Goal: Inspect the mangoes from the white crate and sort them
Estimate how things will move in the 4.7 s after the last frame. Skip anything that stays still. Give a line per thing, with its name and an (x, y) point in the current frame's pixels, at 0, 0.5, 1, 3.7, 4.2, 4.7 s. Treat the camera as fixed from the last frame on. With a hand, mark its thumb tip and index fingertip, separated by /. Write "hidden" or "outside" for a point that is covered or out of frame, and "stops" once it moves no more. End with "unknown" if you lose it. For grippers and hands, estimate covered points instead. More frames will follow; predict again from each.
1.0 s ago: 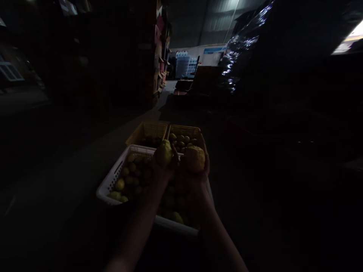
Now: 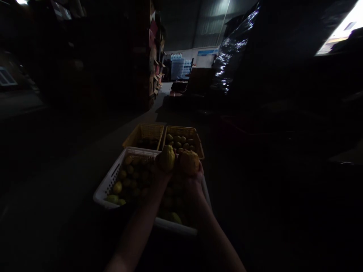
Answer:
green-yellow mango: (167, 158) (162, 157) (172, 165) hidden hidden hidden
large orange-yellow mango: (189, 163) (188, 162) (193, 159) hidden (185, 151) (190, 152)
left hand: (162, 150)/(170, 146) (163, 153)/(171, 151) (172, 169)/(173, 157) (150, 198)/(149, 194) (142, 197)/(141, 191) (138, 202)/(137, 198)
right hand: (197, 159)/(191, 151) (194, 159)/(184, 154) (184, 165)/(203, 153) unknown

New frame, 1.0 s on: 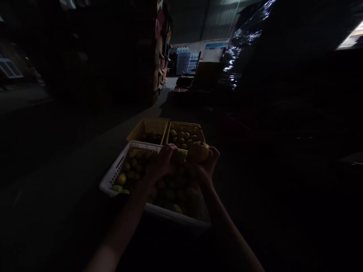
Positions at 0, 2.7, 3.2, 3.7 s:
large orange-yellow mango: (199, 152) hidden (190, 145) (195, 146)
left hand: (177, 162)/(179, 150) (154, 190)/(152, 185) (146, 188)/(145, 183) (142, 193)/(141, 189)

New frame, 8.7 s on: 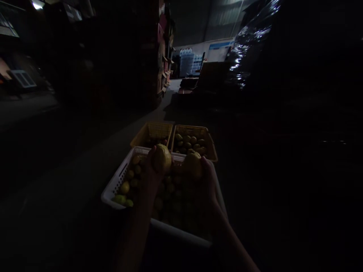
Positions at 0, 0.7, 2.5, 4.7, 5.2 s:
yellow mango: (162, 159) (172, 162) (165, 163) (173, 161) (164, 171)
left hand: (155, 145)/(165, 140) (165, 149)/(173, 144) (159, 154)/(162, 154) (165, 152)/(177, 150) (162, 163)/(161, 156)
right hand: (199, 159)/(191, 157) (199, 162)/(196, 161) (193, 161)/(187, 162) (196, 156)/(199, 152) (162, 178)/(167, 158)

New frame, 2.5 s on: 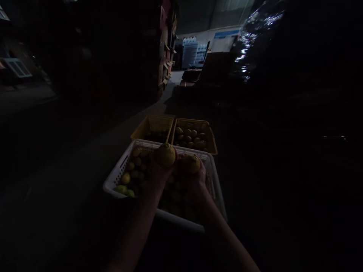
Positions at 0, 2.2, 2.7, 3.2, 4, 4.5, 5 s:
yellow mango: (166, 155) (175, 153) (165, 162) (156, 149) (159, 158) (159, 152) (161, 153)
plump greenish mango: (192, 164) (195, 154) (189, 155) (183, 155) (179, 161) (174, 159) (175, 159)
left hand: (160, 146)/(164, 146) (167, 144)/(179, 143) (163, 155)/(163, 148) (145, 139)/(156, 136) (149, 140)/(160, 143) (154, 145)/(159, 140) (155, 146)/(158, 144)
right hand: (194, 153)/(189, 155) (198, 148)/(201, 144) (163, 169)/(169, 150) (177, 160)/(184, 144) (170, 169)/(176, 151) (179, 151)/(173, 151) (180, 161)/(180, 156)

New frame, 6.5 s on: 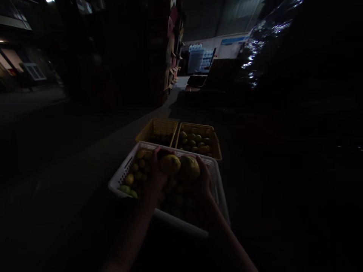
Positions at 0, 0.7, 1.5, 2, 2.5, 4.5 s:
yellow mango: (170, 164) (170, 155) hidden hidden (171, 154) (166, 155)
plump greenish mango: (189, 168) (186, 158) (188, 164) (190, 169) (189, 159) hidden

